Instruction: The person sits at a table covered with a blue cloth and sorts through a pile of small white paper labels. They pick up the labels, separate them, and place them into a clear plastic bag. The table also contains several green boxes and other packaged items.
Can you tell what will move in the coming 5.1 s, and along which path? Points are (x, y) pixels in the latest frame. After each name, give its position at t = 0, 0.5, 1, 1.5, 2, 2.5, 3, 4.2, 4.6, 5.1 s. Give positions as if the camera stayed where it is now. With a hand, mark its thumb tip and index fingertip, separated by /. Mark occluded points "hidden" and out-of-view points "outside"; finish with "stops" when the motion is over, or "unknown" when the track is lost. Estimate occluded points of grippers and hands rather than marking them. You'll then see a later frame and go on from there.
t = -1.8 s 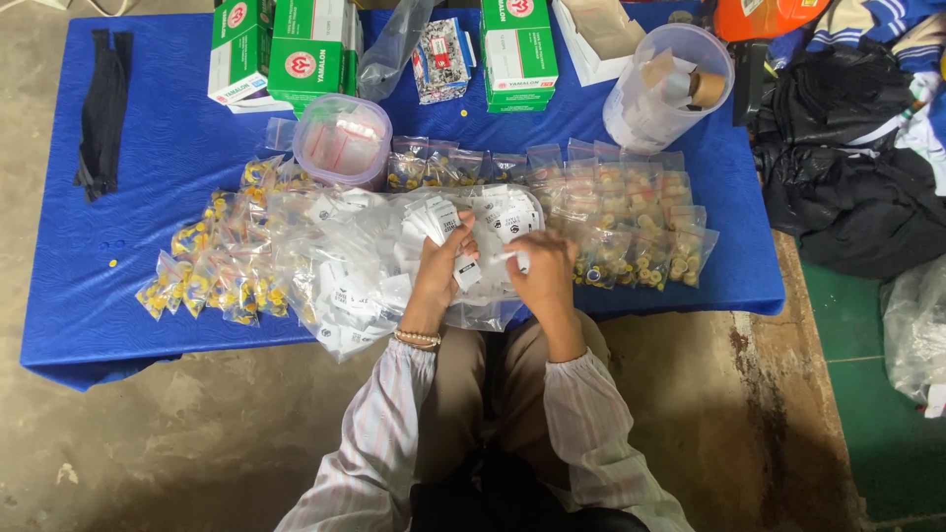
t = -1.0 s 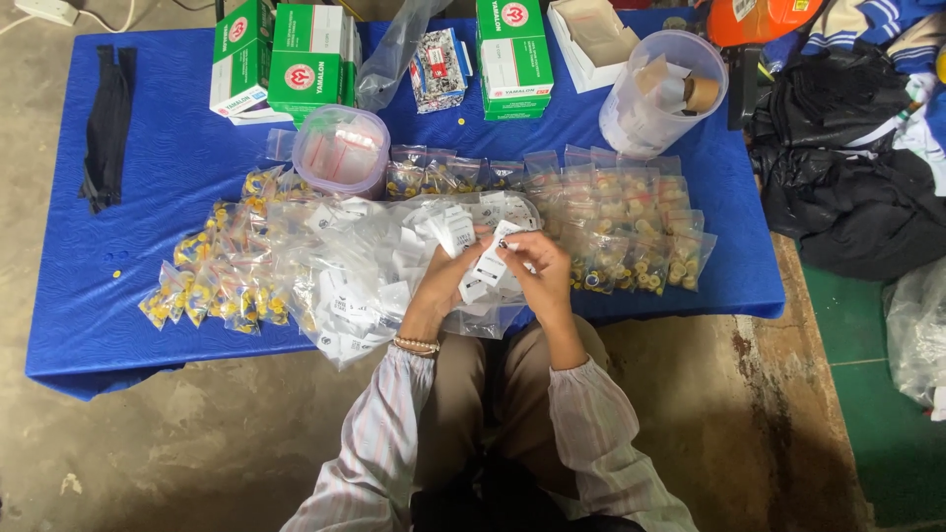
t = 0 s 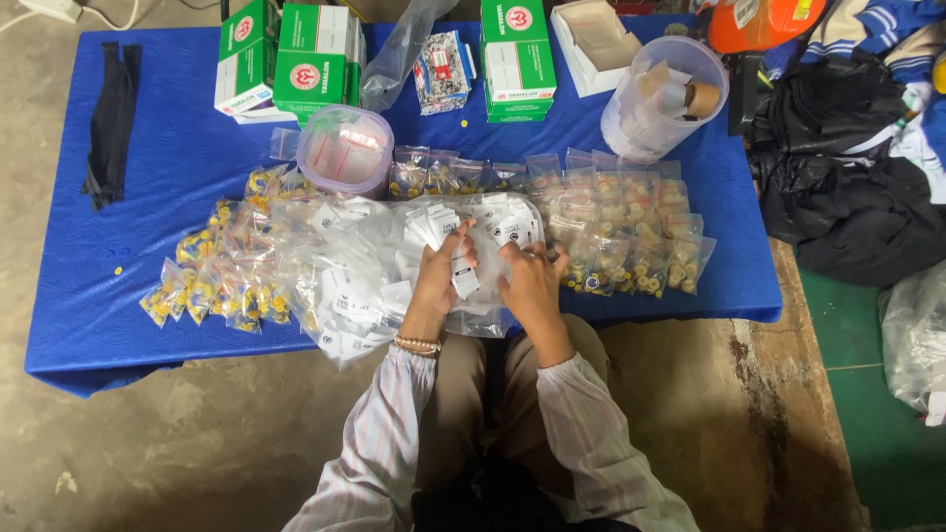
thick stack of white labels: (448, 245) (447, 245) (449, 242) (472, 255) (451, 246) (442, 249) (439, 243) stops
left hand: (466, 226)/(474, 221) (467, 229)/(475, 223) (471, 230)/(479, 227) (482, 240)/(467, 246) (465, 231)/(474, 227) (464, 233)/(472, 227) (484, 238)/(477, 228) (467, 235)/(449, 239) (467, 222)/(458, 228) (486, 220)/(461, 217)
right hand: (504, 279)/(504, 263) (502, 269)/(500, 257) (527, 239)/(536, 235) (480, 266)/(492, 245) (502, 276)/(496, 258) (496, 260)/(497, 255) (518, 232)/(519, 232) (478, 250)/(485, 249) (492, 237)/(497, 240) (486, 240)/(497, 243)

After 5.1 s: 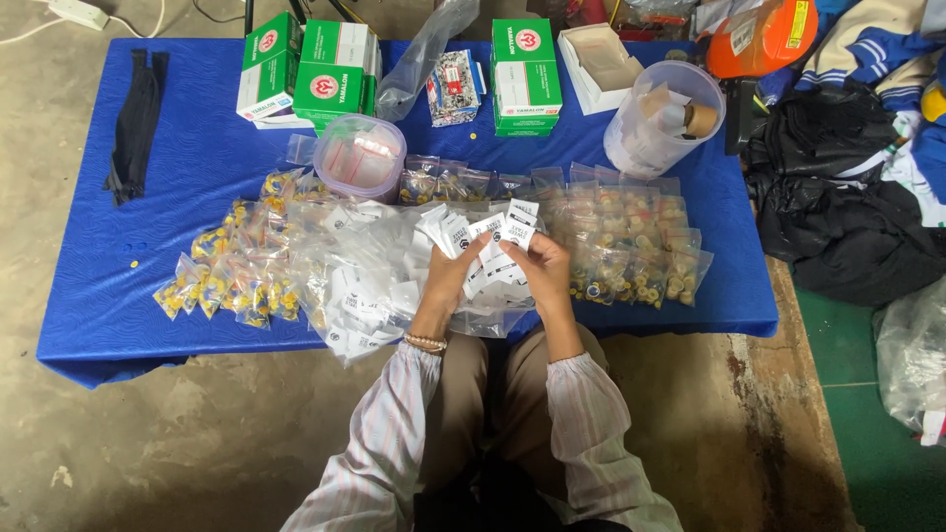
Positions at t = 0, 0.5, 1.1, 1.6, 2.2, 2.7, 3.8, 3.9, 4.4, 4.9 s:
thick stack of white labels: (451, 239) (452, 237) (458, 240) (448, 238) (476, 254) (455, 253) (464, 247) (464, 245) (470, 247) (466, 262)
left hand: (497, 222)/(472, 221) (493, 228)/(482, 231) (504, 248)/(477, 238) (487, 241)/(463, 230) (502, 244)/(489, 238) (470, 236)/(470, 236) (507, 258)/(494, 248) (509, 256)/(494, 246) (497, 253)/(500, 251) (481, 227)/(496, 238)
right hand: (495, 242)/(506, 245) (504, 241)/(508, 246) (521, 232)/(520, 235) (538, 232)/(536, 217) (492, 256)/(498, 241) (474, 278)/(482, 253) (510, 250)/(517, 242) (521, 239)/(516, 234) (508, 261)/(507, 250) (507, 255)/(509, 247)

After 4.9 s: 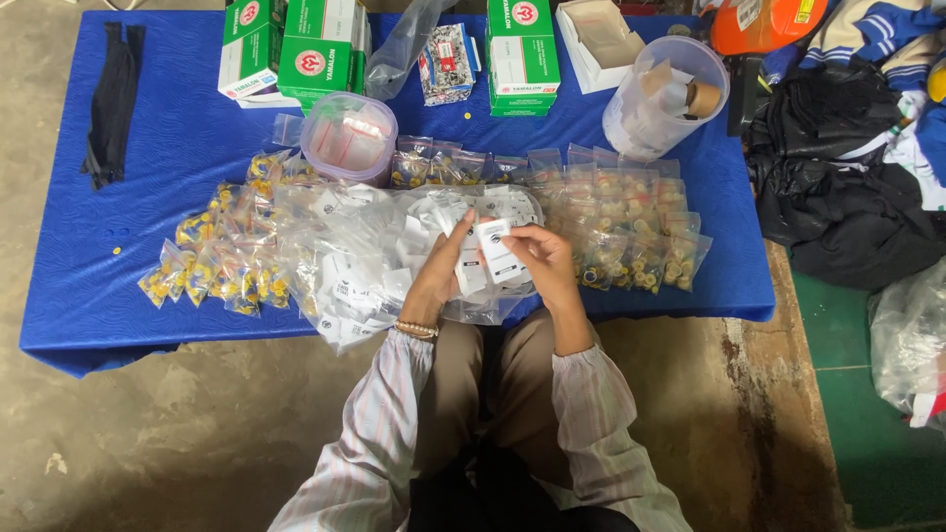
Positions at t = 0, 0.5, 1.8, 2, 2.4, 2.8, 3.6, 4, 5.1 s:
thick stack of white labels: (461, 248) (449, 228) (457, 243) (452, 240) (461, 247) (475, 257) (448, 240) stops
left hand: (477, 212)/(492, 223) (469, 220)/(474, 214) (463, 212)/(476, 211) (463, 212)/(476, 211) (476, 225)/(467, 235) (501, 244)/(500, 246) (464, 223)/(475, 221) stops
right hand: (503, 241)/(506, 232) (519, 232)/(513, 222) (499, 278)/(499, 273) (506, 258)/(508, 257) (475, 252)/(476, 241) (501, 238)/(483, 221) (498, 239)/(502, 221) (498, 236)/(501, 224) (505, 233)/(515, 223)

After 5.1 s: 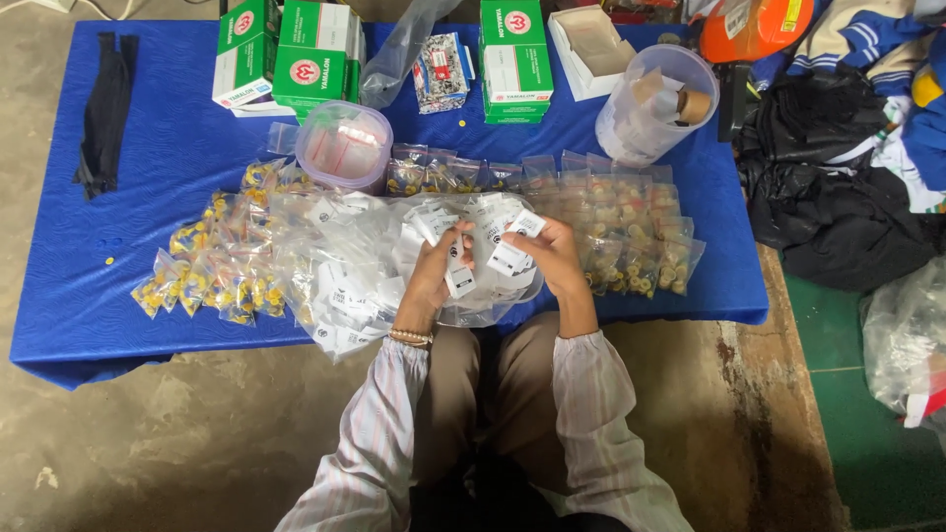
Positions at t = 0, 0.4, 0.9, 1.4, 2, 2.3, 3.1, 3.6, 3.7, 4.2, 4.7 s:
thick stack of white labels: (448, 248) (453, 249) (433, 222) (438, 250) (445, 241) (452, 243) (449, 235) (459, 237) stops
left hand: (464, 225)/(474, 227) (459, 240)/(458, 240) (461, 198)/(447, 195) (419, 262)/(403, 206) (425, 263)/(419, 214) (432, 260)/(431, 223) (434, 242)/(429, 227) (442, 246)/(447, 224) (438, 242)/(445, 218) (441, 240)/(443, 233) (437, 245)/(436, 239)
right hand: (500, 239)/(510, 229) (463, 254)/(483, 209) (447, 250)/(453, 236) (451, 258)/(457, 236) (480, 244)/(481, 219) (493, 227)/(473, 220) (454, 255)/(468, 209) (458, 248)/(463, 218) (470, 250)/(470, 214) (464, 258)/(467, 210) (459, 260)/(458, 230)

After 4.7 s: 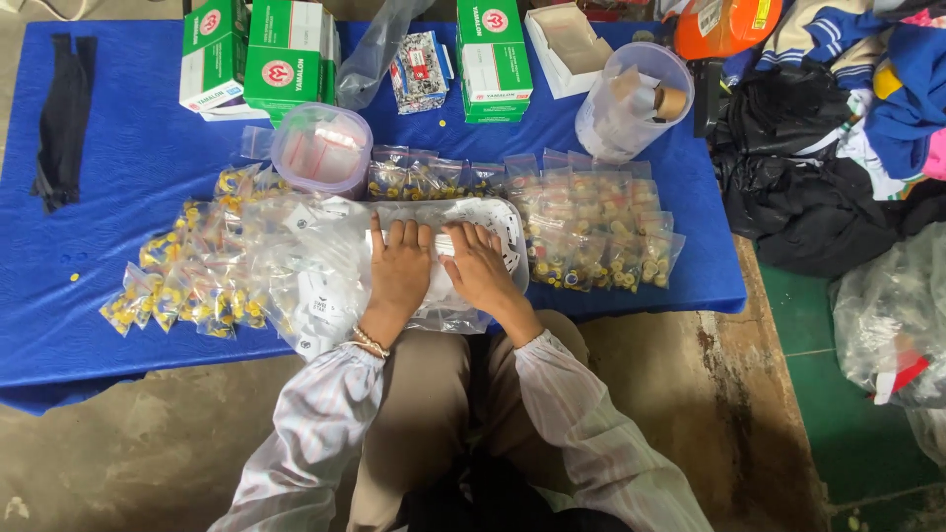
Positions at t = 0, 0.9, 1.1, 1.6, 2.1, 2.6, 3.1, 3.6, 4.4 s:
thick stack of white labels: (440, 242) (450, 228) (468, 192) (496, 151) (522, 49) (491, 141) (497, 148) stops
left hand: (424, 246)/(422, 241) (439, 241)/(434, 226) (431, 217)/(426, 164) (431, 272)/(426, 230) (458, 331)/(465, 300) (459, 323)/(475, 305) (413, 192)/(405, 182) (485, 265)/(474, 235) (477, 259)/(478, 251)
right hand: (446, 261)/(444, 231) (450, 233)/(448, 227) (482, 193)/(479, 182) (503, 155)/(512, 155) (530, 60)/(519, 54) (502, 150)/(509, 149) (504, 185)/(523, 164) (488, 165)/(513, 148) (513, 188)/(519, 148)

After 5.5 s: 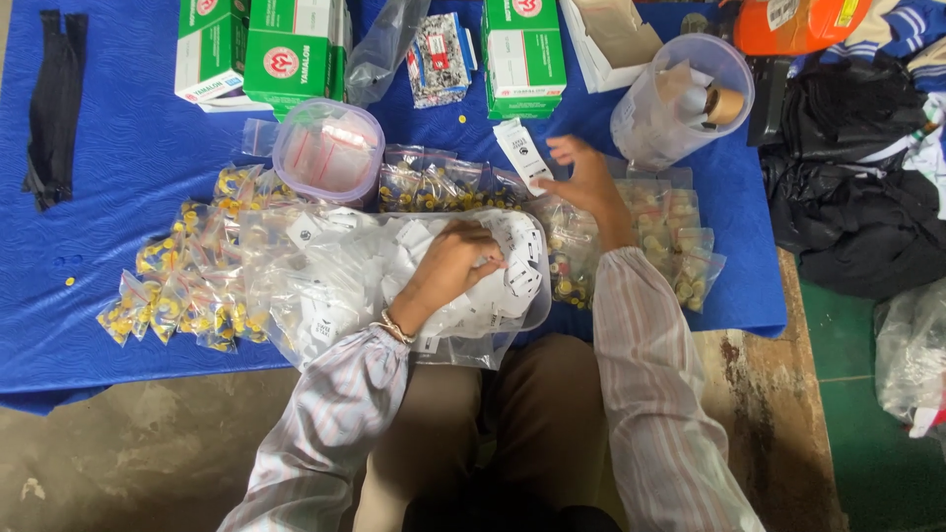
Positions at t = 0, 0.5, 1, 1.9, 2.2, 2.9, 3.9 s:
thin bunch of white labels: hidden (501, 255) (470, 258) (431, 245) (431, 246) (442, 250) (458, 250)
left hand: (502, 267)/(497, 268) (511, 228)/(492, 222) (488, 239)/(510, 228) (438, 232)/(458, 221) (437, 234)/(458, 224) (458, 236)/(480, 238) (465, 231)/(458, 241)
right hand: (538, 188)/(548, 143) (507, 238)/(503, 240) (486, 271)/(503, 255) (482, 298)/(488, 285) (480, 304)/(493, 292) (542, 244)/(534, 240) (499, 281)/(499, 273)

